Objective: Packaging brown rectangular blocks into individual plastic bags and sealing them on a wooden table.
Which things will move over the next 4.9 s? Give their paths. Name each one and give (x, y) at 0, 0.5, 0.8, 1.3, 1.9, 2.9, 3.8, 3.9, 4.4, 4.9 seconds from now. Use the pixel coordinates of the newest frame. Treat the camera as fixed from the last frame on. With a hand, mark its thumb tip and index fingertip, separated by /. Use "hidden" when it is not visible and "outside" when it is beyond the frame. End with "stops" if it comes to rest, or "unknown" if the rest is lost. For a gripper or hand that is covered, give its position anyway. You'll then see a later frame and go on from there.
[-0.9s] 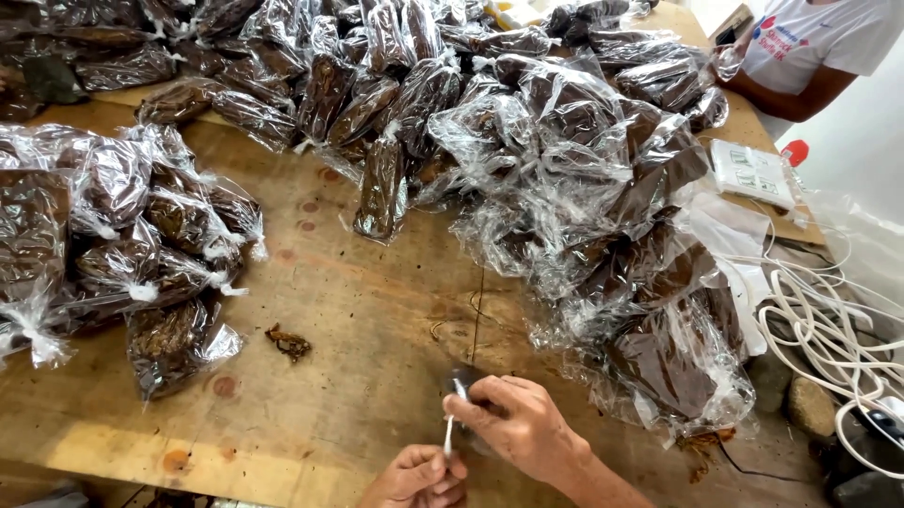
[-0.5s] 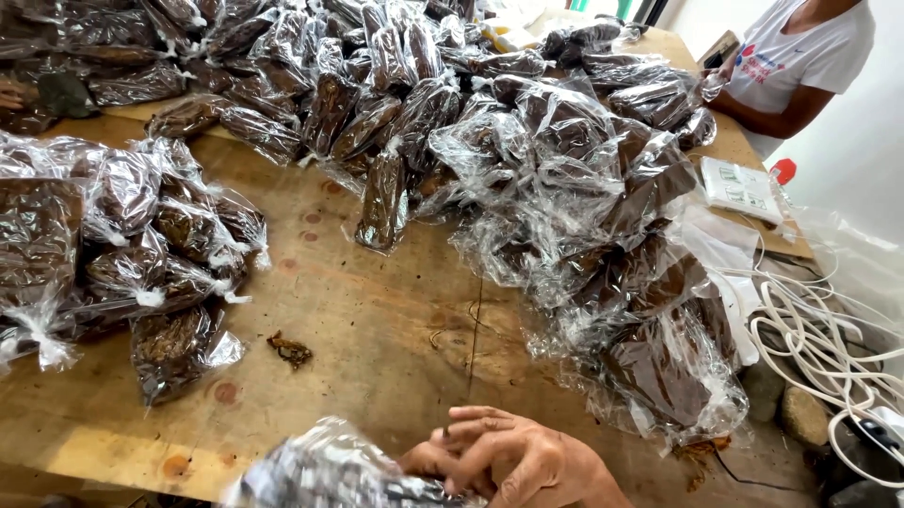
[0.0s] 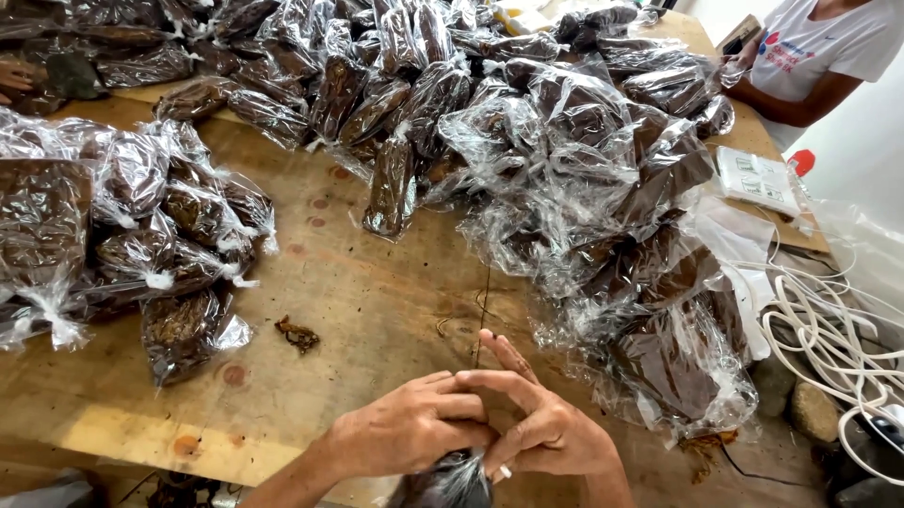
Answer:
brown block in clear plastic bag: (445, 485) (480, 401) (472, 416) (468, 399) (476, 394) (460, 416) (473, 445) (478, 438) (235, 217) (292, 198)
left hand: (488, 442)/(490, 444) (487, 403)/(495, 386) (469, 407)/(470, 384) (475, 410)/(466, 388) (486, 406)/(485, 405) (480, 410)/(473, 399) (437, 439)/(445, 384) (449, 426)/(461, 392) (290, 286)/(271, 262) (452, 346)/(482, 328)
right hand: (502, 462)/(481, 468) (503, 396)/(504, 380) (484, 398)/(483, 374) (487, 397)/(488, 383) (502, 395)/(493, 390) (483, 404)/(479, 410) (468, 464)/(484, 435) (473, 463)/(489, 416) (523, 430)/(519, 411) (558, 416)/(557, 394)

